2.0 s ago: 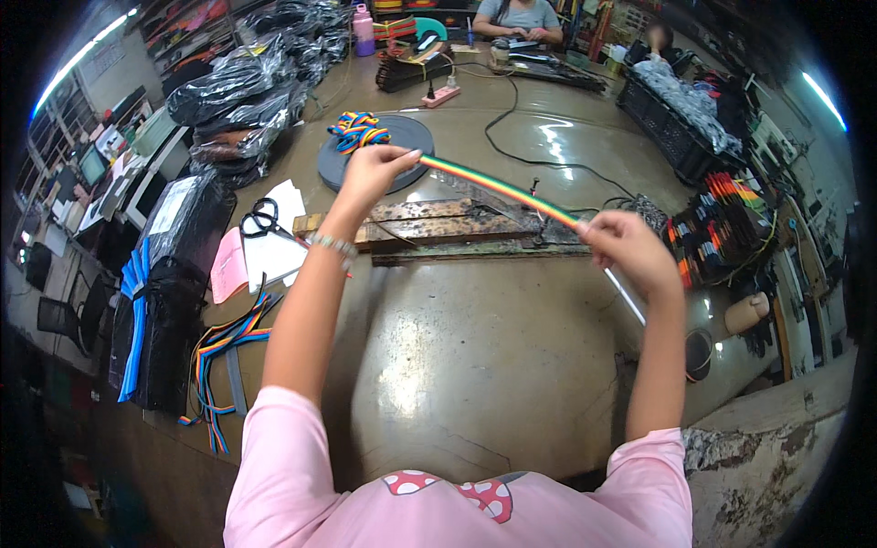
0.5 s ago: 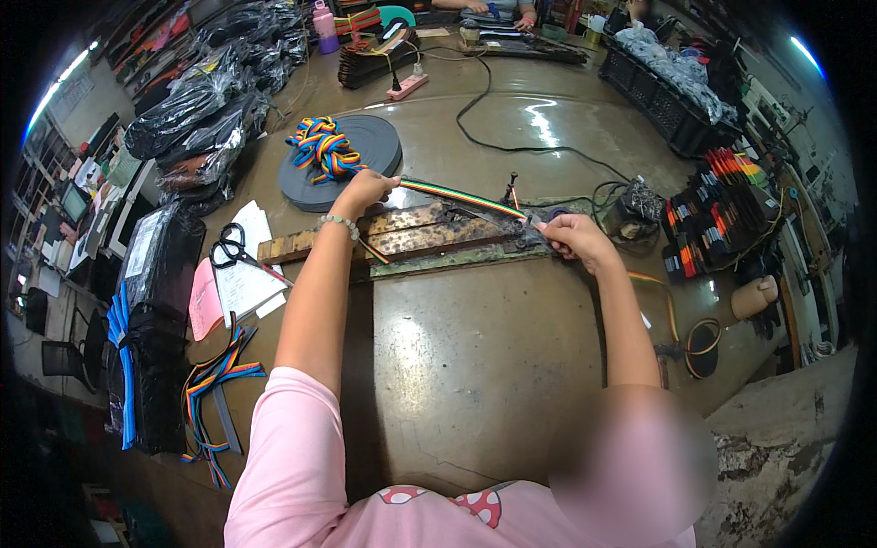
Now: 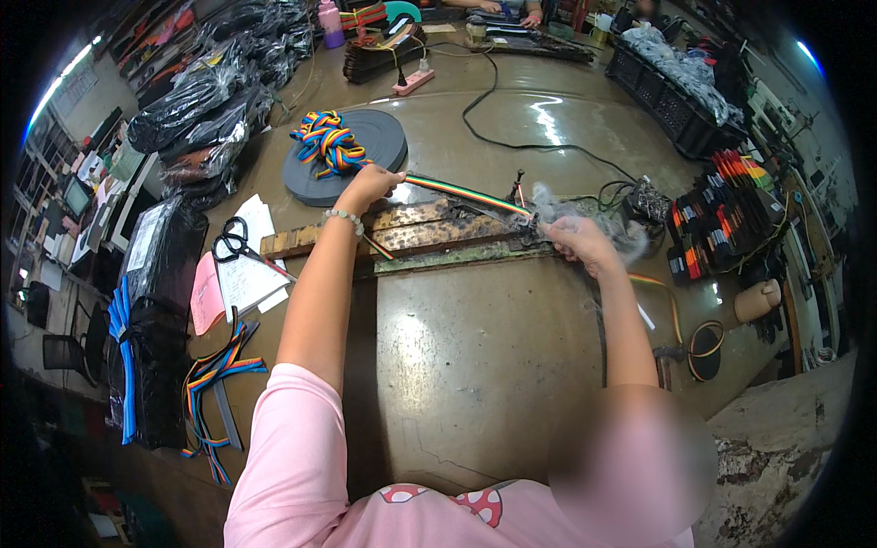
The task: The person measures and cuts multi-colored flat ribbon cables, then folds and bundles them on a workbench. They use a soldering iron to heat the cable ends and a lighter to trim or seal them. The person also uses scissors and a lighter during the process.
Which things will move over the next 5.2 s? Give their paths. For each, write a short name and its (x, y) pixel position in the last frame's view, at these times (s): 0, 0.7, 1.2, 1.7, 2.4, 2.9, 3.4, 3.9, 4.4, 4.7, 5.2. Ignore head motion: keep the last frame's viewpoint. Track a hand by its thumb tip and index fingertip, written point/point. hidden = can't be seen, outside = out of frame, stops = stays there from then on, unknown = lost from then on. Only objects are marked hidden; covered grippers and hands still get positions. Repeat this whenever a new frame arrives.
black roll of rainbow-striped ribbon: (706, 351) (706, 351) (706, 351) (706, 351) (706, 342) (473, 480) (396, 399) (427, 394) (404, 370) (381, 388) (386, 371)
short rainbow-striped ribbon piece: (433, 185) (433, 183) (420, 178) (213, 354) (208, 360) stops
left hand: (406, 176)/(394, 192) (409, 174)/(397, 190) (366, 176)/(368, 191) (176, 369)/(168, 366) (281, 390)/(276, 370) (494, 434)/(492, 348) (385, 412)/(382, 387) (426, 408)/(417, 378) (410, 387)/(394, 364) (396, 397)/(376, 384) (397, 393)/(376, 384)
right hand: (542, 227)/(551, 237) (538, 227)/(546, 236) (605, 254)/(610, 260) (597, 325)/(600, 317) (691, 331)/(716, 318) (470, 418)/(533, 354) (473, 351)/(453, 332) (450, 368)/(487, 326) (453, 289)/(459, 319) (372, 366)/(405, 359) (378, 332)/(412, 333)

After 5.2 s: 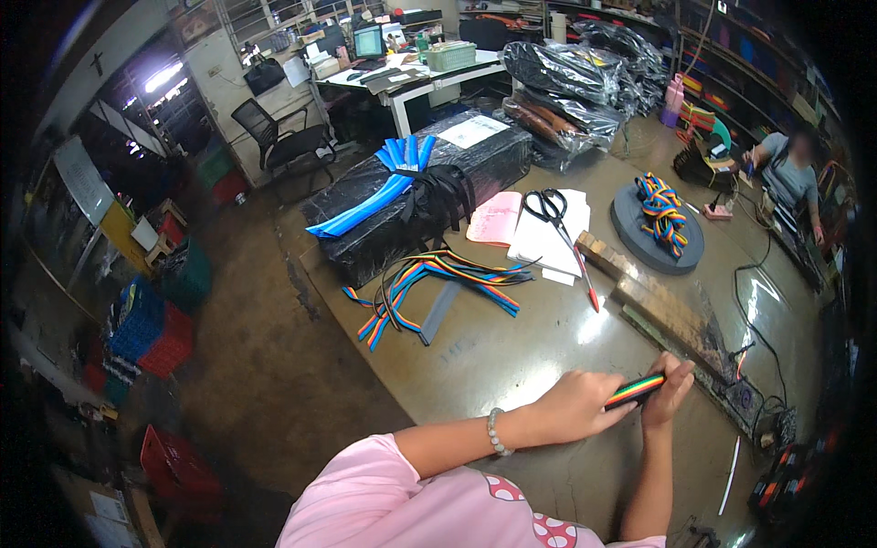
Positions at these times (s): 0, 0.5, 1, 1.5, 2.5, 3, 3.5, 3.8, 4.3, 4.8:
black roll of rainbow-striped ribbon: (636, 392) (625, 384) (622, 393) (632, 391) (634, 409) (629, 408) (628, 412) (629, 408) (636, 408) (627, 408)
right hand: (655, 366)/(657, 383) (641, 358)/(649, 376) (626, 383)/(643, 387) (644, 370)/(654, 387) (640, 405)/(639, 406) (727, 414)/(723, 414) (778, 431)/(780, 428) (797, 407)/(797, 408) (650, 414)/(650, 410) (636, 413)/(640, 407)

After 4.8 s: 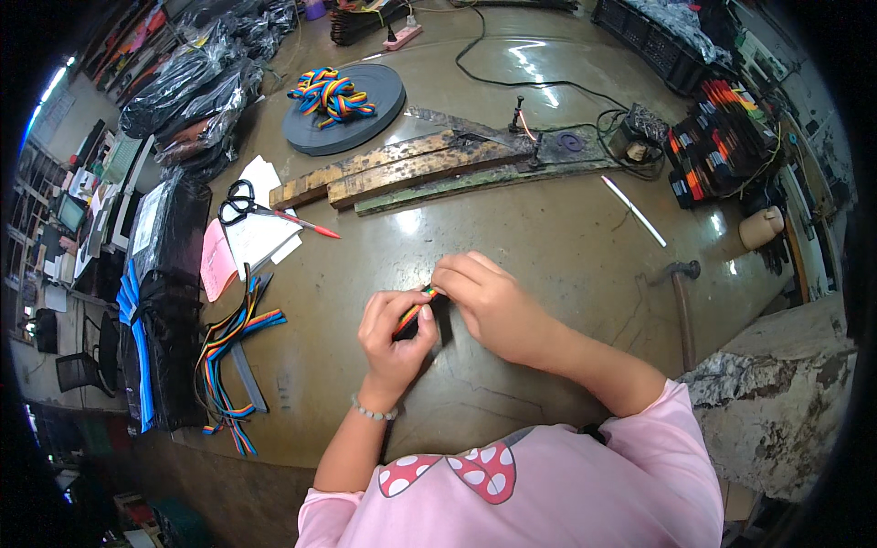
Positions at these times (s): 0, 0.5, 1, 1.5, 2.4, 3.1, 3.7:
black roll of rainbow-striped ribbon: (419, 308) (419, 301) (417, 302) (419, 302) (416, 305) (362, 257) (319, 114)
wooden-handled claw hammer: (682, 300) (680, 300) (457, 290) (469, 288) (468, 280) (619, 289) (635, 300)
left hand: (425, 308)/(421, 296) (421, 299)/(414, 286) (421, 299)/(412, 282) (421, 298)/(413, 281) (423, 300)/(372, 260) (326, 236)/(326, 255) (315, 124)/(308, 136)
right hand: (445, 293)/(441, 284) (674, 307)/(690, 306) (503, 290)/(493, 260) (504, 301)/(499, 268) (499, 289)/(492, 264) (626, 309)/(636, 289) (632, 307)/(648, 292)

